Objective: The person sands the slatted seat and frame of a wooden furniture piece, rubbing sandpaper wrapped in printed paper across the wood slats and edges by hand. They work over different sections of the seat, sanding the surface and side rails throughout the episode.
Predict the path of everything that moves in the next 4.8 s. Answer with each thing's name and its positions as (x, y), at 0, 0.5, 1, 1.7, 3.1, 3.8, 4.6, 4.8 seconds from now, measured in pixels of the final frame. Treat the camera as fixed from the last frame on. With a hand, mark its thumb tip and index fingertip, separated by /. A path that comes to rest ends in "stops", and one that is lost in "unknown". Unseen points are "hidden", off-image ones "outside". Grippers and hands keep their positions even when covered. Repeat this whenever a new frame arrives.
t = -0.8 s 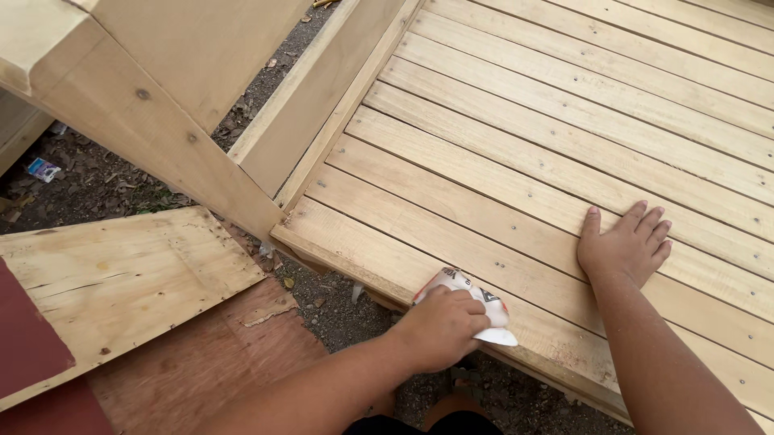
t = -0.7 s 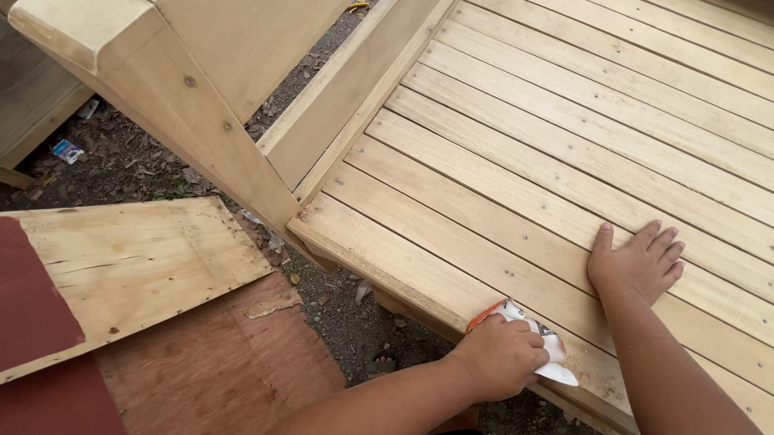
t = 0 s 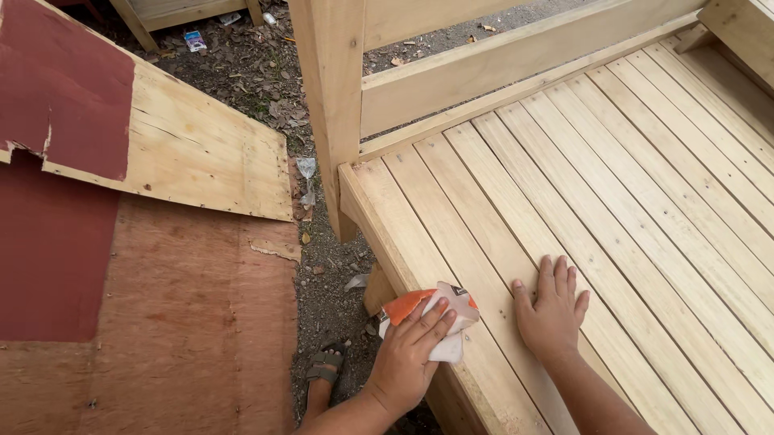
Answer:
orange sandpaper sheet with white printed backing: (429, 319) (373, 230) (385, 247) (388, 283) (406, 251) (386, 252) (409, 240) (412, 243)
left hand: (444, 345)/(456, 304) (405, 243)/(392, 221) (402, 251)/(327, 246) (377, 242)/(331, 212) (367, 242)/(330, 230) (366, 279)/(376, 277) (327, 276)/(326, 279) (338, 259)/(334, 262)
right hand: (517, 280)/(551, 251) (480, 263)/(507, 234) (424, 260)/(424, 274) (407, 262)/(400, 245) (442, 247)/(425, 235) (415, 231)/(431, 209) (368, 233)/(380, 203) (372, 233)/(383, 208)

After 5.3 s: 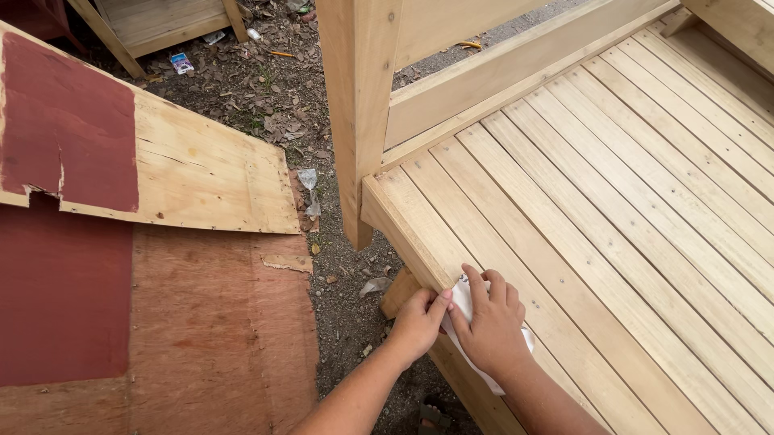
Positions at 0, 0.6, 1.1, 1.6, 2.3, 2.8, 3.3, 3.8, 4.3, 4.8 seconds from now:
orange sandpaper sheet with white printed backing: (476, 326) (439, 290) (386, 218) (443, 293) (432, 286) (427, 285) (408, 300) (402, 280) (423, 307) (434, 321)
left hand: (447, 285)/(446, 298) (422, 270)/(431, 279) (374, 190)/(385, 196) (434, 275)/(443, 284) (412, 249)/(422, 257) (408, 273)/(414, 262) (445, 334)/(396, 243) (442, 298)/(423, 255) (443, 330)/(455, 290) (450, 356)/(476, 316)
right hand: (451, 306)/(467, 268) (429, 287)/(430, 251) (381, 216)/(385, 182) (440, 292)/(442, 254) (416, 223)/(410, 208) (411, 234)/(416, 227) (431, 290)/(436, 289) (445, 283)/(445, 281) (472, 294)/(483, 267) (479, 282)/(507, 254)

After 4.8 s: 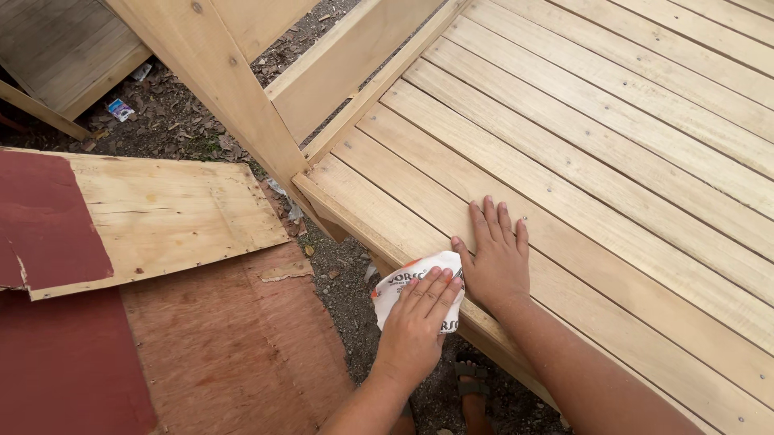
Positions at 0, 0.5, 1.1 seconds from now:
orange sandpaper sheet with white printed backing: (417, 291) (406, 277) (403, 271)
left hand: (443, 320)/(456, 274) (429, 300)/(440, 259) (423, 295)/(446, 266)
right hand: (453, 238)/(475, 201) (455, 236)/(476, 197) (516, 263)/(510, 236)

